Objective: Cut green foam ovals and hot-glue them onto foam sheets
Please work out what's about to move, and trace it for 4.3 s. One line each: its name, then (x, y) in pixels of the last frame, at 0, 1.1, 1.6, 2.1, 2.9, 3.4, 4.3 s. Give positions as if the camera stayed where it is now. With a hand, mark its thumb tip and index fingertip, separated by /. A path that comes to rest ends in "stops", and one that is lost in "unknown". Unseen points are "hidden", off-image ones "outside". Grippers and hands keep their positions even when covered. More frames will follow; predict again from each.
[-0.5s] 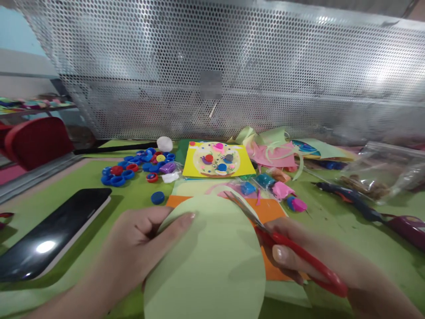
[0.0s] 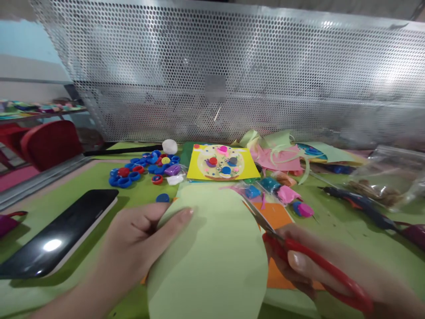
light green foam oval: (208, 261) hidden hidden (213, 263) (213, 267) (209, 269) (214, 243)
red-handled scissors: (296, 250) (293, 251) (290, 248) (289, 248) (291, 250) (295, 254) (288, 212)
curly light green foam offcut: hidden hidden hidden (250, 202) (248, 202) (244, 202) (265, 229)
right hand: (288, 255)/(292, 275) (271, 257)/(295, 280) (275, 255)/(281, 277) (276, 251)/(288, 276) (277, 259)/(291, 282) (278, 279)/(281, 289) (265, 228)/(270, 231)

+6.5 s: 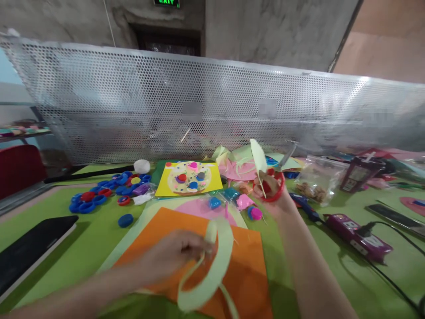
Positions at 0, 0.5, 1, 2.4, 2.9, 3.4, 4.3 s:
light green foam oval: hidden (290, 157) hidden (195, 222) (193, 233) (188, 221) (179, 206)
red-handled scissors: hidden (308, 175) hidden (216, 207) (213, 216) (213, 207) (213, 211)
curly light green foam offcut: (212, 266) (257, 143) (246, 176) (244, 187) stops
orange foam sheet: (199, 270) (199, 270) (199, 270) (200, 260) (200, 268) (195, 270) (195, 270)
left hand: (213, 248)/(215, 259) (261, 143)/(260, 138) (243, 171)/(242, 166) (270, 294)/(260, 245) outside/(263, 285) unknown

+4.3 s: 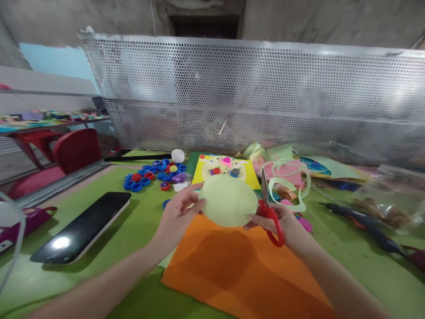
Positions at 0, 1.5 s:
light green foam oval: (228, 200) (221, 210)
left hand: (206, 199)/(205, 185) (205, 203)/(202, 195)
right hand: (247, 222)/(254, 219) (250, 221)/(253, 235)

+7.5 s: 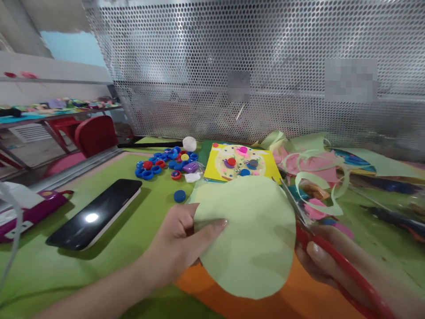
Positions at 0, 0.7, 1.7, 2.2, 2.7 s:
light green foam oval: (246, 237) (246, 242) (247, 233) (255, 242) (256, 251)
red-handled scissors: (315, 241) (316, 243) (319, 240) (324, 242) (322, 245)
left hand: (226, 223)/(220, 241) (228, 229)/(218, 243) (239, 238)/(227, 240) (241, 235)/(224, 258) (241, 243)/(222, 264)
right hand: (299, 234)/(290, 256) (306, 241)/(301, 260) (304, 244)/(301, 258) (307, 238)/(293, 240) (303, 241)/(295, 245)

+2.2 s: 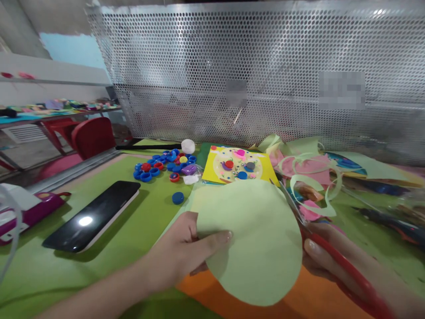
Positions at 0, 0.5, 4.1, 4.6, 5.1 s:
light green foam oval: (251, 241) (251, 250) (239, 221) (256, 202) (263, 230)
red-handled scissors: (315, 241) (314, 244) (336, 220) (318, 223) (315, 229)
left hand: (237, 235)/(221, 258) (237, 242)/(219, 263) (221, 212)/(201, 241) (243, 230)/(232, 213) outside
right hand: (299, 237)/(287, 240) (295, 240)/(289, 245) (315, 209)/(298, 232) (273, 215)/(284, 220) unknown

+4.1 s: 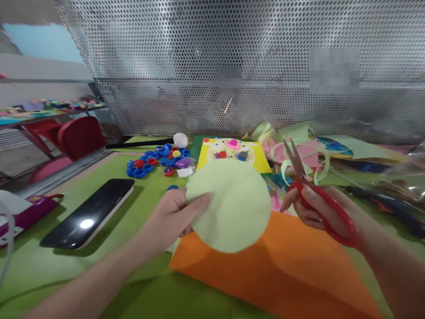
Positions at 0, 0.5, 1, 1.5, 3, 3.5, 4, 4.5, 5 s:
light green foam oval: (228, 205) (245, 186) (252, 210) (260, 236) (238, 233) (238, 233) (238, 234) (227, 202) (215, 189)
red-handled scissors: (312, 193) (307, 202) (305, 209) (304, 215) (357, 240) (357, 244) stops
dark blue hot glue gun: (385, 205) (385, 205) (385, 205) (385, 205) (385, 205) (379, 197) outside (376, 207) (296, 222)
left hand: (212, 198)/(193, 226) (234, 213)/(225, 200) outside (236, 243)/(234, 228) (229, 255)/(240, 222) unknown
right hand: (297, 187)/(285, 211) (262, 198)/(273, 202) unknown

